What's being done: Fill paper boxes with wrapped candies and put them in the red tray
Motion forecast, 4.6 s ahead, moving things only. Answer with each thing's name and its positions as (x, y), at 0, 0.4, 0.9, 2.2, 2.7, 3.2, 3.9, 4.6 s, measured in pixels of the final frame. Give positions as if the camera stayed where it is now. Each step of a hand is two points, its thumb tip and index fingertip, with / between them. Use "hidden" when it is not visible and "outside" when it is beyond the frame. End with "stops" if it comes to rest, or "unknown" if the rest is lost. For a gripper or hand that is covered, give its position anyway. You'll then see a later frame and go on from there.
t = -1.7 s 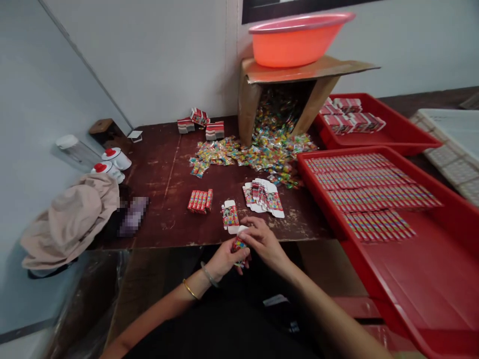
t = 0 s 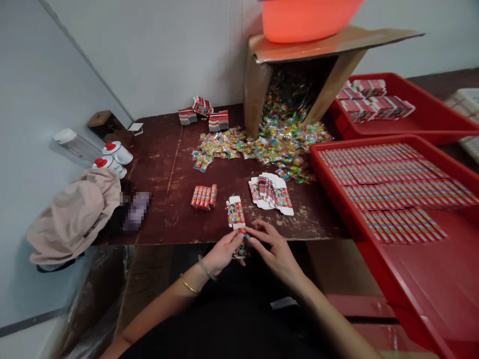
colorful paper candy box: (240, 246) (217, 194) stops
colorful paper candy box: (236, 212) (236, 212) (253, 241) (246, 272) (250, 283) (253, 291) (249, 301) (258, 246)
left hand: (246, 235)/(251, 231) (210, 221)/(205, 203) (238, 245)/(244, 250) (245, 258)/(241, 246) (248, 279)/(244, 277) (243, 279)/(246, 285) (237, 286)/(249, 279) (256, 260)/(258, 245)
right hand: (250, 241)/(243, 229) (219, 190)/(220, 186) (263, 261)/(248, 246) (252, 259)/(254, 253) unknown

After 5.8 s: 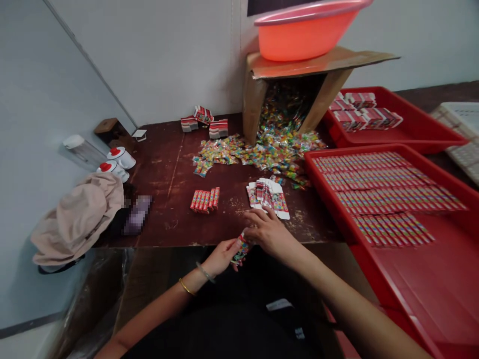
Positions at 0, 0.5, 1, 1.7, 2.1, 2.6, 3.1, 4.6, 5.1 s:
colorful paper candy box: (217, 197) (217, 197) (217, 197) (217, 197) (217, 197) (217, 197) (219, 186) hidden hidden
colorful paper candy box: (240, 252) (237, 247) (239, 246) (234, 250) (233, 248) (233, 212) (223, 185) hidden hidden
row of filled red candy boxes: (204, 200) (204, 200) (204, 200) (204, 200) (204, 200) (204, 200) (207, 189) outside (453, 225)
left hand: (241, 240)/(246, 250) (234, 231)/(246, 244) (233, 228)/(248, 243) (236, 239)/(246, 246) (235, 243)/(242, 245) (217, 217)/(218, 208) (200, 202)/(192, 189) outside unknown
right hand: (247, 236)/(246, 238) (246, 237)/(238, 237) (253, 237)/(247, 229) (242, 235)/(235, 243) (243, 232)/(235, 230) (230, 202)/(230, 197) (219, 199)/(223, 185) outside (474, 233)/outside

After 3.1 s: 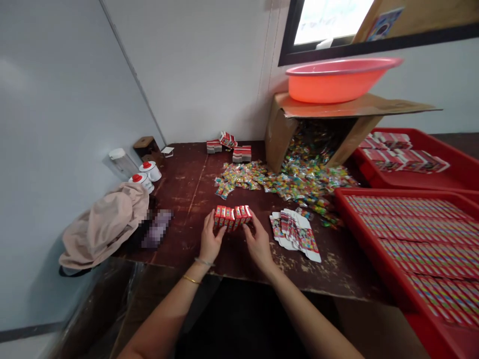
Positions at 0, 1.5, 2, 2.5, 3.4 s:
row of filled red candy boxes: (232, 214) outside outside outside outside
left hand: (223, 227)/(216, 212) outside unknown
right hand: (245, 227)/(248, 212) outside outside outside (312, 257)/(305, 253)

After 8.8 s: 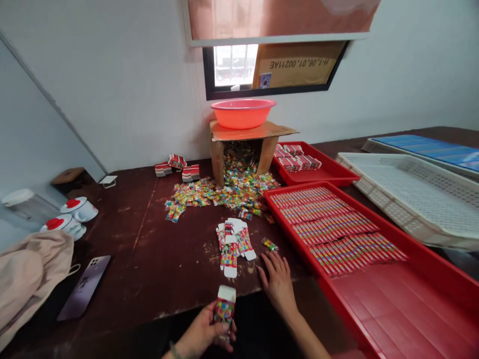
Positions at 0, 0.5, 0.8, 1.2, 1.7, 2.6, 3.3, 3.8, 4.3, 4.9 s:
colorful paper candy box: (224, 310) (231, 308) (228, 310) (225, 308) (225, 313) (220, 311) (226, 308) (171, 262) stops
colorful paper candy box: (229, 259) (229, 259) (229, 259) (229, 259) (229, 259) (229, 259) (229, 259) (229, 259) (226, 259) (216, 314)
clear packet of candies: hidden (267, 263) (245, 278) (230, 291) hidden hidden hidden hidden hidden hidden
clear packet of candies: (270, 245) (270, 245) (270, 245) (270, 245) (270, 245) (270, 245) (270, 245) (261, 261) (267, 255) (267, 255)
left hand: (229, 323)/(231, 308) (223, 286)/(242, 303) (220, 286)/(238, 306) (218, 285)/(235, 307) (225, 298)/(235, 303) (220, 295)/(229, 303) (222, 297)/(232, 297) (175, 265)/(168, 253) (216, 289)/(217, 275) (230, 322)/(232, 313)
right hand: (261, 268)/(262, 256) (283, 261)/(280, 256) (249, 269)/(245, 264) (240, 281)/(240, 275) (229, 305)/(228, 299) (226, 295)/(217, 295) (229, 290)/(223, 281) (261, 268)/(256, 261) (219, 282)/(223, 255) (226, 328)/(219, 309)

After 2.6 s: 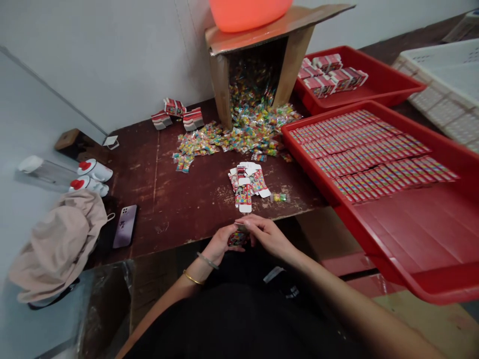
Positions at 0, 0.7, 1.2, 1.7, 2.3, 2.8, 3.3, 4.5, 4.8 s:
colorful paper candy box: (239, 235) (244, 233) (189, 205) stops
colorful paper candy box: (244, 196) (244, 196) (244, 196) (241, 197) (235, 238) (238, 253) (245, 253) (258, 289) (257, 288)
left hand: (237, 225)/(246, 230) (240, 225)/(249, 225) (193, 207)/(184, 198) (234, 220)/(233, 210) (248, 243)/(249, 236) (250, 261)/(254, 258) (241, 247)/(238, 233) (252, 274)/(250, 272) (251, 273)/(247, 253)
right hand: (244, 224)/(235, 225) (246, 220)/(240, 214) (277, 202)/(272, 197) (236, 216)/(237, 194) (245, 246)/(237, 235) (245, 247)/(244, 248) (253, 242)/(257, 236) (255, 253)/(262, 274) (253, 261)/(249, 266)

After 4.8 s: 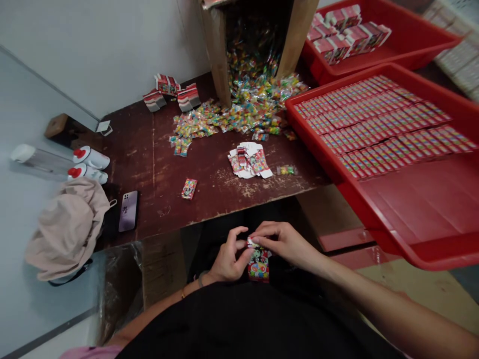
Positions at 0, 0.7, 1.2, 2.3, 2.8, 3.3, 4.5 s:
colorful paper candy box: (189, 188) (189, 188) (189, 188) (189, 188) (189, 188) (189, 188) (218, 192)
colorful paper candy box: (258, 262) (249, 240) (253, 221) (240, 207) (239, 217) (235, 218) (226, 190)
clear packet of candies: hidden (259, 132) (257, 127) (241, 192) hidden hidden hidden
left hand: (252, 249)/(248, 232) (239, 225)/(239, 221) (258, 233)/(260, 220) (251, 216)/(247, 208) (229, 201)/(246, 215) (236, 209)/(246, 207) (224, 212)/(220, 194)
right hand: (253, 238)/(250, 243) (258, 244)/(252, 224) (264, 139)/(256, 136) (247, 186)/(247, 189) (245, 203)/(243, 200) (240, 204)/(235, 205) (217, 192)/(220, 181)

